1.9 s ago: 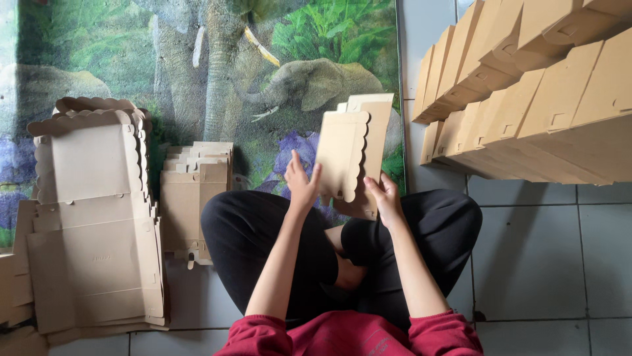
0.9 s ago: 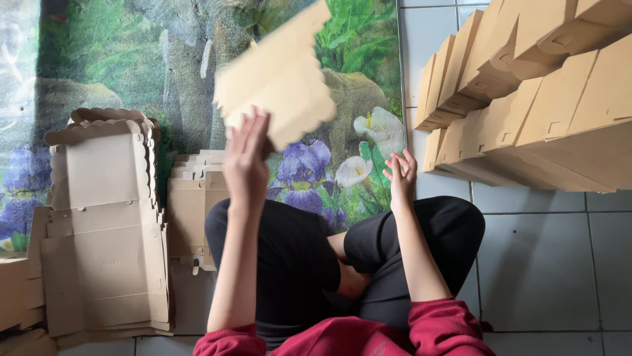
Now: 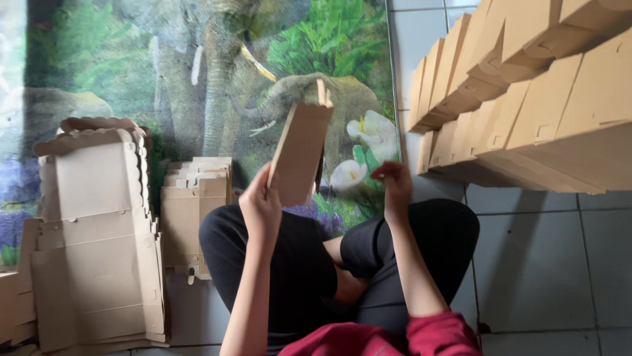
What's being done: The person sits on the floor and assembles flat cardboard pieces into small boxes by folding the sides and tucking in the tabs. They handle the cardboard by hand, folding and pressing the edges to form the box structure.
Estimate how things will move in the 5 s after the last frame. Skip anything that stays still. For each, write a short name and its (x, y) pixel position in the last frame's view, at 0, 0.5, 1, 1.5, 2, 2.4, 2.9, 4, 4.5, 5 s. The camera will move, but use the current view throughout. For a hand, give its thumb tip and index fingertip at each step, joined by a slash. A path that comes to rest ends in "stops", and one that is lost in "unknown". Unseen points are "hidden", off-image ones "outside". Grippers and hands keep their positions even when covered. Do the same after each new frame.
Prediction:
small brown cardboard box blank with scalloped lid: (301, 150) (328, 184) (326, 176) (326, 144) stops
left hand: (274, 175)/(276, 161) (271, 222)/(278, 207) (277, 219)/(306, 210) (313, 170)/(296, 141) (318, 198)/(331, 170) (323, 202)/(336, 174) (322, 204)/(335, 174) (327, 202)/(344, 180) (332, 204)/(347, 183) (322, 194)/(328, 166)
right hand: (383, 175)/(384, 166) (350, 177)/(342, 160) (390, 105)/(341, 92) (390, 141)/(393, 125) (341, 192)/(333, 172) (354, 178)/(364, 160) (364, 173)/(372, 161) (352, 193)/(346, 164) (355, 169)/(346, 139) (350, 198)/(341, 171)

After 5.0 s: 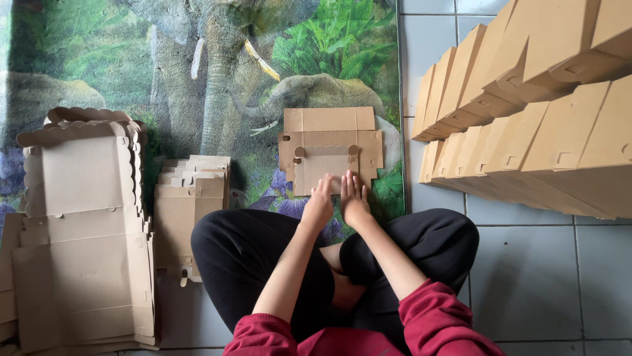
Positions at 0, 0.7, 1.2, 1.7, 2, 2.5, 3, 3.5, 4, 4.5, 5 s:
left hand: (324, 201)/(331, 173) (292, 193)/(282, 173) (300, 180)/(297, 157) (301, 182)/(295, 160) (300, 185)/(291, 182) (315, 215)/(313, 188) (322, 221)/(317, 200) (322, 219)/(315, 197) (320, 220)/(315, 199) stops
right hand: (353, 206)/(344, 177) (351, 216)/(343, 184) (351, 214)/(342, 184) (352, 213)/(343, 184) (350, 215)/(344, 184) (350, 214)/(343, 184) (317, 202)/(297, 185) (317, 180)/(302, 155) (316, 179)/(302, 154) (315, 195)/(303, 179) (314, 188)/(301, 162)

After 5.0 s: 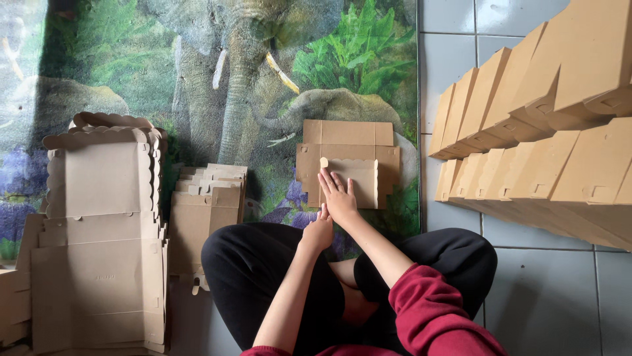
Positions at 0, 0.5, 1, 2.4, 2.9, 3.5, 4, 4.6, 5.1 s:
small brown cardboard box blank with scalloped lid: (348, 164) (347, 164) (347, 162) (347, 162) (348, 164) (349, 166) (349, 178) (334, 179) (365, 164)
left hand: (331, 232)/(331, 212) (346, 212)/(356, 207) (337, 209)/(336, 186) (340, 198)/(332, 176) (338, 203)/(325, 174) (336, 208)/(325, 176) (329, 214)/(323, 189) (272, 206)/(269, 197) (303, 207)/(294, 200)
right hand: (330, 201)/(318, 176) (357, 181)/(346, 169) (366, 180)/(358, 154) (338, 185)/(341, 168) (353, 192)/(358, 170) (367, 206)/(363, 175) (365, 214)/(385, 202) (382, 184)/(392, 195) (408, 188)/(417, 181)

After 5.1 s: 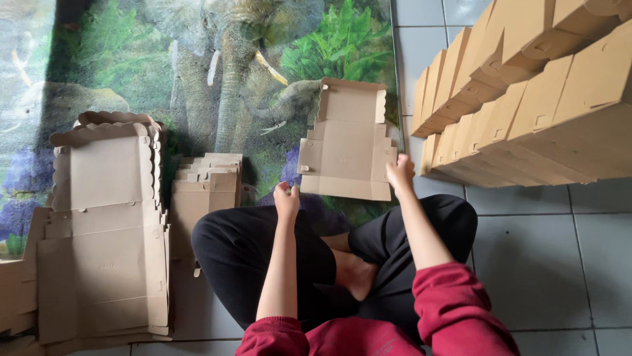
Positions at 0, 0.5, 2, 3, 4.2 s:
small brown cardboard box blank with scalloped lid: (349, 143) (326, 146) stops
left hand: (293, 187)/(285, 182) (302, 205)/(298, 197) (330, 221)/(336, 198) (329, 222)/(339, 202) (304, 197)/(305, 192)
right hand: (390, 163)/(398, 157) (368, 184)/(382, 177) (347, 216)/(344, 198) (352, 194)/(348, 167) (316, 207)/(337, 178)

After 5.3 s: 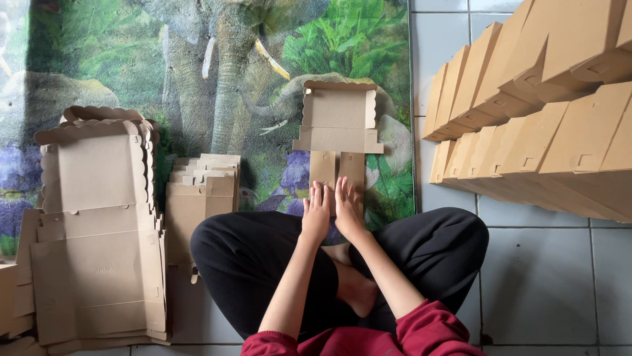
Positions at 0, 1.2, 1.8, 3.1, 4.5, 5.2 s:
left hand: (324, 215)/(326, 188) (324, 221)/(322, 203) (325, 224)/(326, 211) (321, 230)/(323, 206) (354, 216)/(349, 190) (355, 215)/(348, 187)
right hand: (345, 214)/(339, 178) (298, 166)/(305, 147) (291, 206)/(303, 180) (324, 197)/(313, 185) (374, 163)/(382, 145) (356, 171)/(352, 140)

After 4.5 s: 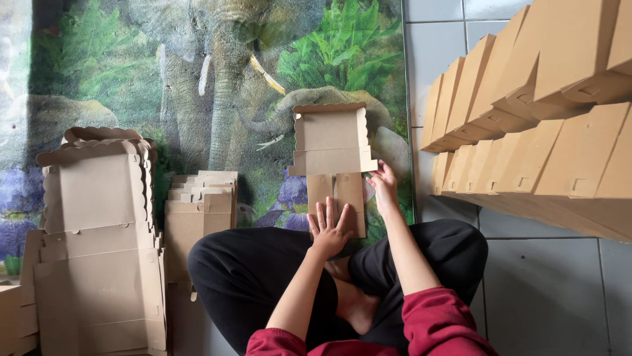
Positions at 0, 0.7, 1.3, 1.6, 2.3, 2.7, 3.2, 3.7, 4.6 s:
left hand: (353, 233)/(348, 206) (354, 232)/(347, 204) (353, 233)/(346, 205) (350, 230)/(343, 207) (348, 229)/(342, 211) (347, 229)/(341, 212) (352, 238)/(335, 205) (333, 214)/(313, 202) (310, 212)/(303, 203)
right hand: (372, 179)/(380, 160) (355, 186)/(350, 155) (353, 200)/(351, 173) (340, 224)/(350, 192) (318, 194)/(302, 171) (314, 177)/(305, 158) (326, 182)/(312, 180) (342, 246)/(332, 235) (328, 226)/(333, 228)

